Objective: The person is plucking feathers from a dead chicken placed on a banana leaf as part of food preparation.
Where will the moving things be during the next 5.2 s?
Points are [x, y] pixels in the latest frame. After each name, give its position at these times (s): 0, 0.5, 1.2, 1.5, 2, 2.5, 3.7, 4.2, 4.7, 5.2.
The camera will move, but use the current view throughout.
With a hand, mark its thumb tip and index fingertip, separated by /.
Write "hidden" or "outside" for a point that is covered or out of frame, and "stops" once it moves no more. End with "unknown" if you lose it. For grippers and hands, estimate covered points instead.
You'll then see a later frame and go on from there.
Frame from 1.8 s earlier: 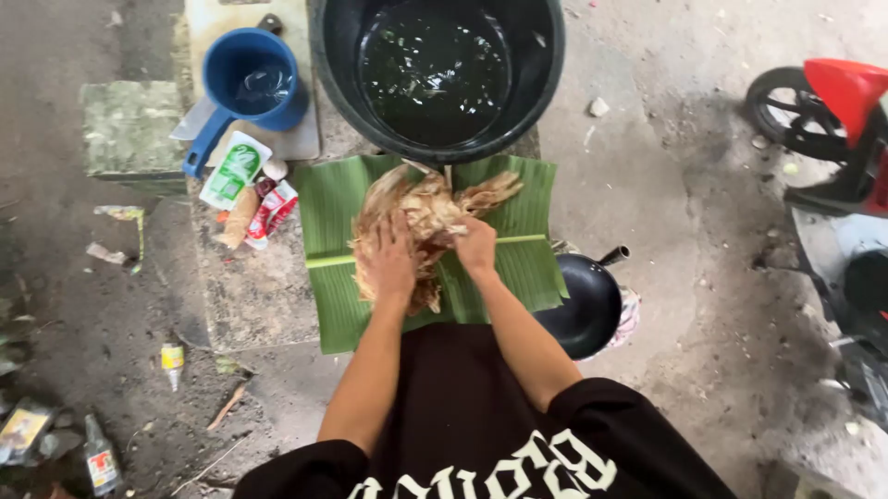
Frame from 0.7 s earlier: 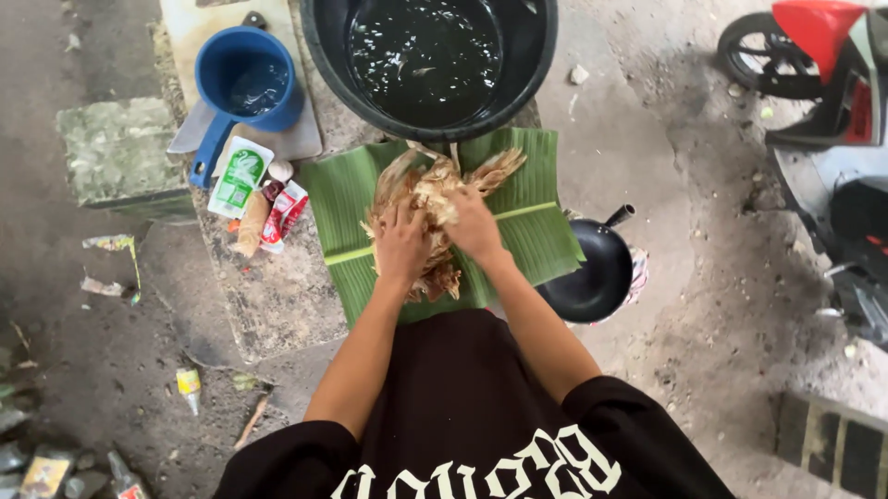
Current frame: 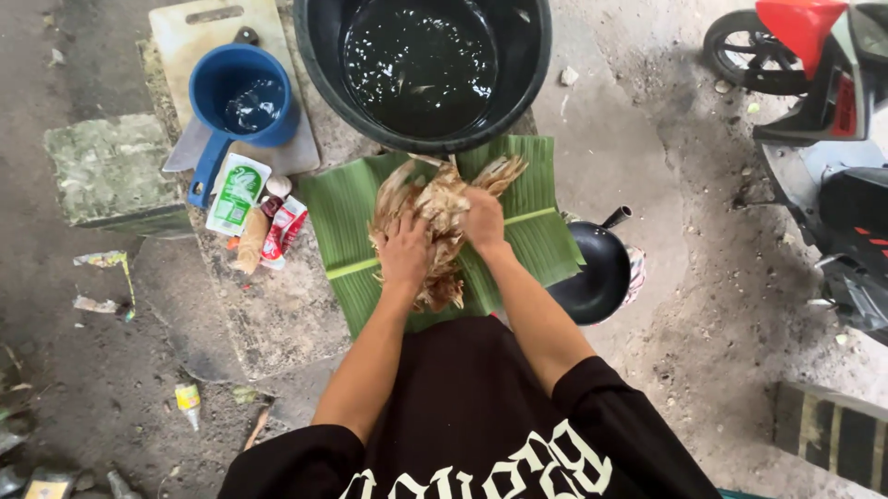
left hand: [432, 247]/[423, 221] [448, 237]/[422, 194] [453, 235]/[421, 195] [449, 238]/[425, 193] [451, 240]/[423, 195] [449, 233]/[428, 193] [441, 216]/[439, 205] [455, 231]/[439, 200] [449, 208]/[452, 202] [436, 199]/[429, 179]
right hand: [468, 204]/[466, 192] [454, 217]/[447, 192] [452, 212]/[455, 191] [471, 200]/[465, 186] [467, 211]/[470, 198] [478, 195]/[475, 180] [470, 197]/[467, 183] [476, 190]/[478, 176] [470, 213]/[472, 198] [479, 203]/[477, 192]

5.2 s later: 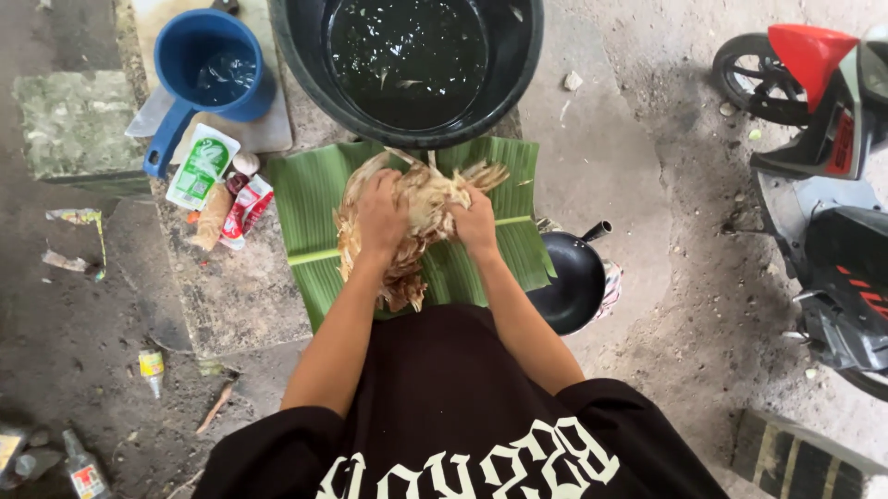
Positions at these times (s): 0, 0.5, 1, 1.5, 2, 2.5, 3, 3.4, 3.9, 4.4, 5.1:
brown feathered chicken: [408, 216] [389, 218] stops
clump of feathers: [455, 198] [324, 236] [271, 289] [268, 297] [263, 294] [257, 302] [266, 294] [251, 299] [261, 296] [265, 308] [265, 308]
left hand: [404, 194]/[398, 173] [322, 234]/[326, 224] [282, 288]/[264, 279] [262, 304]/[261, 293] [274, 302]/[267, 295] [279, 306]/[277, 292] [282, 306]/[282, 297] [286, 301]/[275, 278] [278, 302]/[274, 290] [297, 281]/[289, 266] [410, 251]/[411, 236]
right hand: [449, 202]/[449, 191] [335, 241]/[327, 239] [292, 291]/[272, 280] [284, 297]/[280, 288] [292, 292]/[289, 282] [292, 296]/[292, 292] [298, 291]/[299, 291] [294, 297]/[297, 295] [297, 317]/[284, 298] [314, 291]/[305, 283] [425, 239]/[424, 232]

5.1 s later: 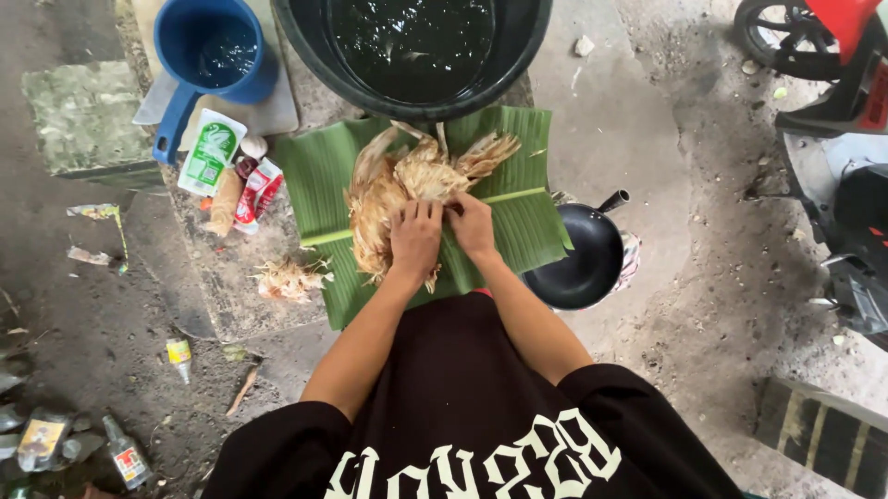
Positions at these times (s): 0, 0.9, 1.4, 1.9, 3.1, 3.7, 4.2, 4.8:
left hand: [433, 221]/[434, 206] [395, 188]/[387, 174] [418, 230]/[394, 173] [424, 236]/[399, 180] [431, 234]/[403, 181] [424, 228]/[405, 178] [432, 232]/[412, 191] [400, 219]/[397, 181]
right hand: [447, 208]/[446, 201] [414, 206]/[432, 174] [428, 191]/[428, 188] [470, 164]/[474, 157] [438, 172]/[445, 169] [439, 190]/[436, 183] [457, 176]/[447, 163] [409, 207]/[408, 190]

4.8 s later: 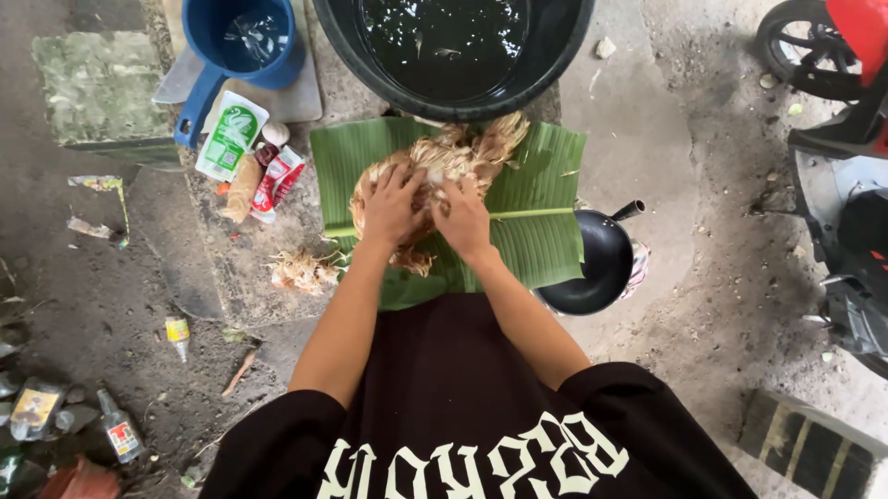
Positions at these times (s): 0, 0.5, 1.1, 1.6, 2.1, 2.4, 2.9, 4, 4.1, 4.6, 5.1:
brown feathered chicken: [425, 177] [424, 180] [424, 183] [424, 185] [430, 195] stops
left hand: [422, 209]/[423, 171] [428, 219]/[422, 187] [428, 228]/[420, 194] [428, 225]/[424, 193] [444, 239]/[436, 196] [446, 229]/[432, 186] [445, 231]/[432, 187] [455, 217]/[438, 201] [447, 193]/[439, 188] [448, 201]/[447, 175] [456, 210]/[448, 176]
right hand: [434, 198]/[434, 180] [447, 199]/[443, 181] [451, 190]/[450, 171] [449, 193]/[453, 186] [456, 184]/[465, 161] [466, 194]/[468, 184] [456, 188]/[468, 170] [483, 184]/[479, 166] [489, 174]/[488, 153] [458, 178]/[463, 166] [469, 189]/[471, 184]

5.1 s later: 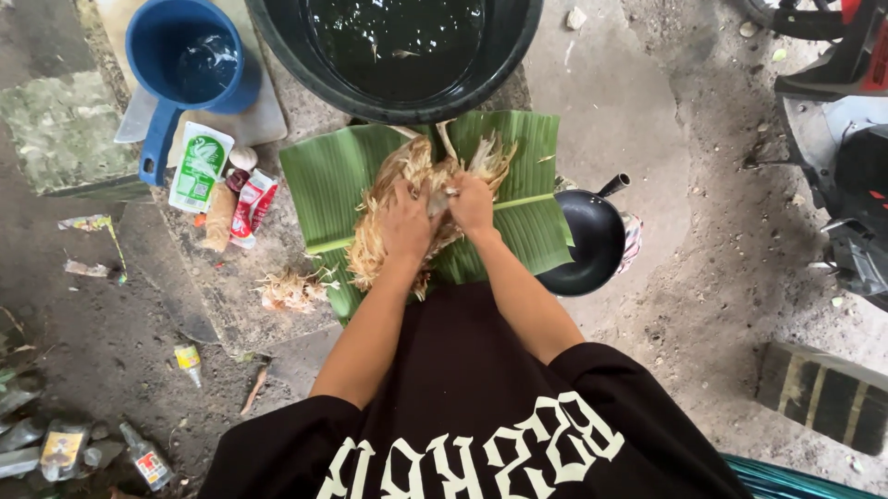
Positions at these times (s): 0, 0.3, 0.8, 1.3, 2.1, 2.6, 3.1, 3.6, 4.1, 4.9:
clump of feathers: hidden hidden hidden [475, 179] [454, 185] [460, 181] [460, 185] [459, 188] [460, 212] [305, 240]
left hand: [440, 214]/[427, 182] [446, 216]/[430, 181] [450, 215]/[430, 185] [433, 190]/[433, 184] [421, 197]/[424, 188] [427, 198]/[425, 193] [436, 201]/[442, 195] [443, 193]/[442, 184] [432, 199]/[440, 194] [299, 251]/[299, 255]
right hand: [453, 190]/[453, 184] [457, 184]/[461, 186] [470, 176]/[468, 172] [462, 183]/[462, 171] [448, 188]/[447, 188] [450, 180]/[451, 185] [463, 190]/[457, 192] [459, 191]/[465, 191] [452, 213]/[461, 211] [289, 217]/[277, 251]

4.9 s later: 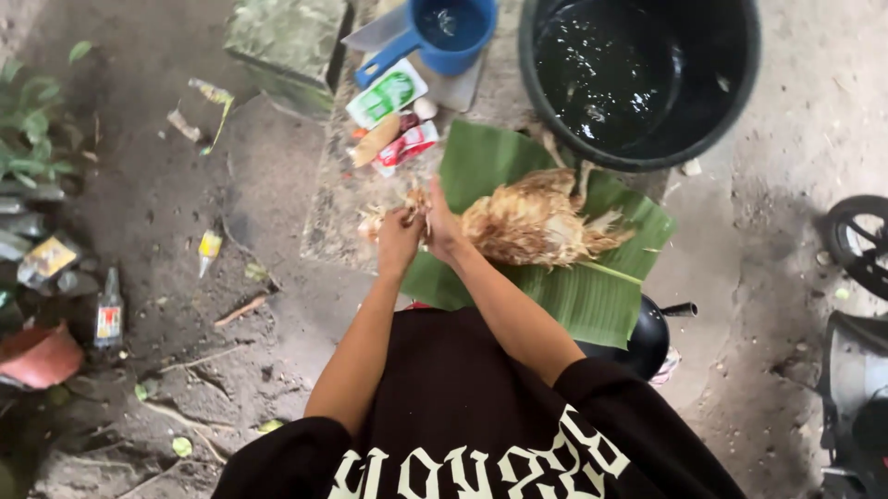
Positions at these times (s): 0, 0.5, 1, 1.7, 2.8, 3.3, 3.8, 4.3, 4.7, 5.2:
brown feathered chicken: [533, 225] [533, 225] [533, 225] [533, 225] [533, 225] [545, 233] [567, 244] stops
clump of feathers: [418, 211] [424, 227] [422, 224] [417, 212] [414, 215] [426, 217] stops
left hand: [423, 215]/[417, 218] [410, 224]/[393, 195] [414, 232]/[417, 224] [408, 229]/[405, 221] [396, 237]/[401, 222] [553, 278]/[571, 264] [555, 262]/[564, 260] [568, 260]/[574, 240] [582, 276]/[599, 230] [584, 273]/[590, 227]
right hand: [435, 185]/[404, 204] [442, 204]/[421, 215] [467, 197]/[424, 203] [414, 228]/[412, 216] [413, 249]/[400, 222] [560, 278]/[584, 270] [585, 274]/[590, 266] [610, 256]/[615, 245] [597, 259]/[602, 251] [667, 265]/[665, 261]

